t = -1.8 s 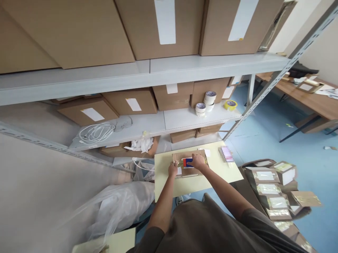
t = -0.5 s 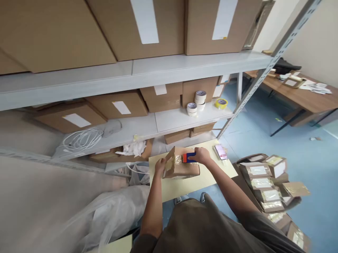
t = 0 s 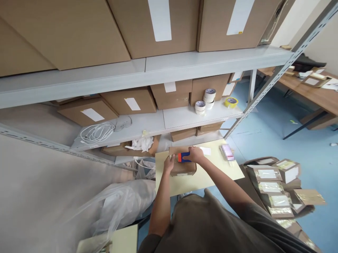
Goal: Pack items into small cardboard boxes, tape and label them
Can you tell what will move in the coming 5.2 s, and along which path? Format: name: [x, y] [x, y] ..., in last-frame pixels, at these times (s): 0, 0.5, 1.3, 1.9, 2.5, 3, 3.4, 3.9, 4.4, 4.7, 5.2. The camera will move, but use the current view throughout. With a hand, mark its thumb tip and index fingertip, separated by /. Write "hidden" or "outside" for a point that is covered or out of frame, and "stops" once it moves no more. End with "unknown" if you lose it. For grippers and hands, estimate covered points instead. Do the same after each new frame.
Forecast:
small taped cardboard box: [183, 162] [180, 160] [179, 160] [180, 159] [186, 157] [186, 153] [185, 150] [183, 154] stops
orange and blue tape dispenser: [185, 157] [214, 154] [214, 164] [214, 169] stops
white adhesive label: [206, 151] [206, 151] [206, 151] [206, 151] [206, 151] [206, 151] [206, 151] [205, 149] [209, 150] [213, 150] [216, 146]
left hand: [173, 155]/[174, 157] [174, 155]/[174, 157] [173, 154]/[174, 157] [174, 154]/[175, 157] [184, 172]/[179, 165] [182, 163]/[180, 161] [188, 155]/[186, 152] [203, 150]/[199, 147] [204, 148]/[203, 148] [211, 148]/[211, 149] [213, 144]/[210, 145]
right hand: [185, 158]/[190, 153] [214, 155]/[218, 151] [214, 167]/[214, 166] [192, 156]/[189, 159] [197, 163]/[195, 166] [195, 161]/[195, 164] [207, 155]/[207, 152] [211, 155]/[209, 150] [212, 157]/[208, 151] [215, 148]/[216, 145] [224, 141]/[226, 145]

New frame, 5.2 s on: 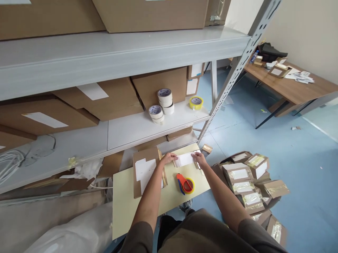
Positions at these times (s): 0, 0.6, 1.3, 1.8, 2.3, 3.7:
white adhesive label: [184, 160] [186, 163] [154, 167] [160, 169] [173, 180] [177, 173]
left hand: [179, 158]/[177, 159] [181, 154]/[183, 156] [159, 174]/[160, 173] [166, 176]/[165, 173] [173, 184]/[174, 178] [175, 180]/[175, 176]
right hand: [191, 153]/[195, 157] [191, 157]/[191, 156] [171, 177]/[168, 178] [174, 180]/[173, 183] [174, 183]/[172, 185] [176, 180]/[177, 182]

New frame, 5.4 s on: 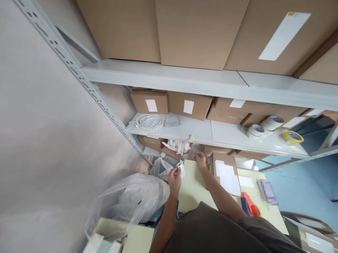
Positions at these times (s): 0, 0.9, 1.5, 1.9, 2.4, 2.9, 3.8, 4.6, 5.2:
small taped cardboard box: [226, 175] [226, 175] [226, 175] [226, 175] [224, 171] [205, 166] [282, 197] outside outside
white adhesive label: [182, 169] [223, 174] [221, 178] [219, 178] [221, 177] hidden hidden hidden hidden
left hand: [180, 167]/[181, 169] [219, 179]/[215, 178] [215, 182]/[213, 180] [214, 182]/[212, 180] [222, 183]/[221, 174] [206, 178]/[198, 168] [282, 211]/[273, 189] outside outside
right hand: [195, 155]/[197, 158] [227, 181]/[224, 181] [221, 185]/[224, 183] [220, 186]/[223, 181] [237, 192]/[237, 188] [219, 178]/[216, 177] [309, 239]/[305, 231] outside outside

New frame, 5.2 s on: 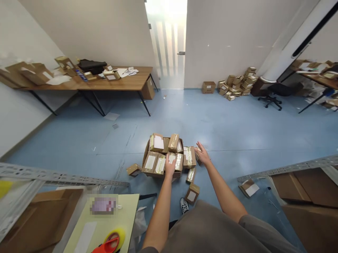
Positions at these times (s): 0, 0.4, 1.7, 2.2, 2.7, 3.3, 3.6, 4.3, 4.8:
orange and blue tape dispenser: [111, 242] [111, 242] [119, 243] [123, 244] outside hidden hidden outside outside
left hand: [175, 159]/[168, 153] [141, 178]/[135, 172] outside outside outside unknown
right hand: [195, 148]/[197, 141] [155, 166]/[155, 156] outside outside/[120, 252] outside unknown

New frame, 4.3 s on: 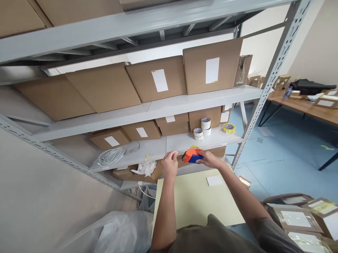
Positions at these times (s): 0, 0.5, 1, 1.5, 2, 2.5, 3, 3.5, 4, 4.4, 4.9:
orange and blue tape dispenser: [193, 155] [189, 143] stops
left hand: [176, 152]/[178, 152] [170, 159]/[158, 151] [173, 162]/[167, 153] [176, 162]/[174, 157] [159, 200]/[157, 192] outside outside outside outside outside unknown
right hand: [196, 160]/[194, 156] [191, 149]/[189, 144] [187, 146]/[185, 140] [192, 156]/[189, 147] [179, 177]/[176, 172] [139, 239]/[135, 232] outside outside outside outside outside

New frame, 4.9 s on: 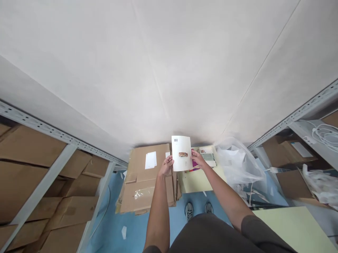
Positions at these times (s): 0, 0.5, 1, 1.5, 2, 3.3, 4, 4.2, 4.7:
white book with a small cover picture: [182, 153] [200, 153] [288, 198] outside outside hidden outside outside outside
left hand: [175, 160]/[175, 157] [189, 161]/[189, 151] [266, 197]/[262, 177] outside outside outside outside outside outside
right hand: [190, 156]/[190, 150] [211, 159]/[211, 153] [318, 228]/[310, 206] outside outside outside unknown

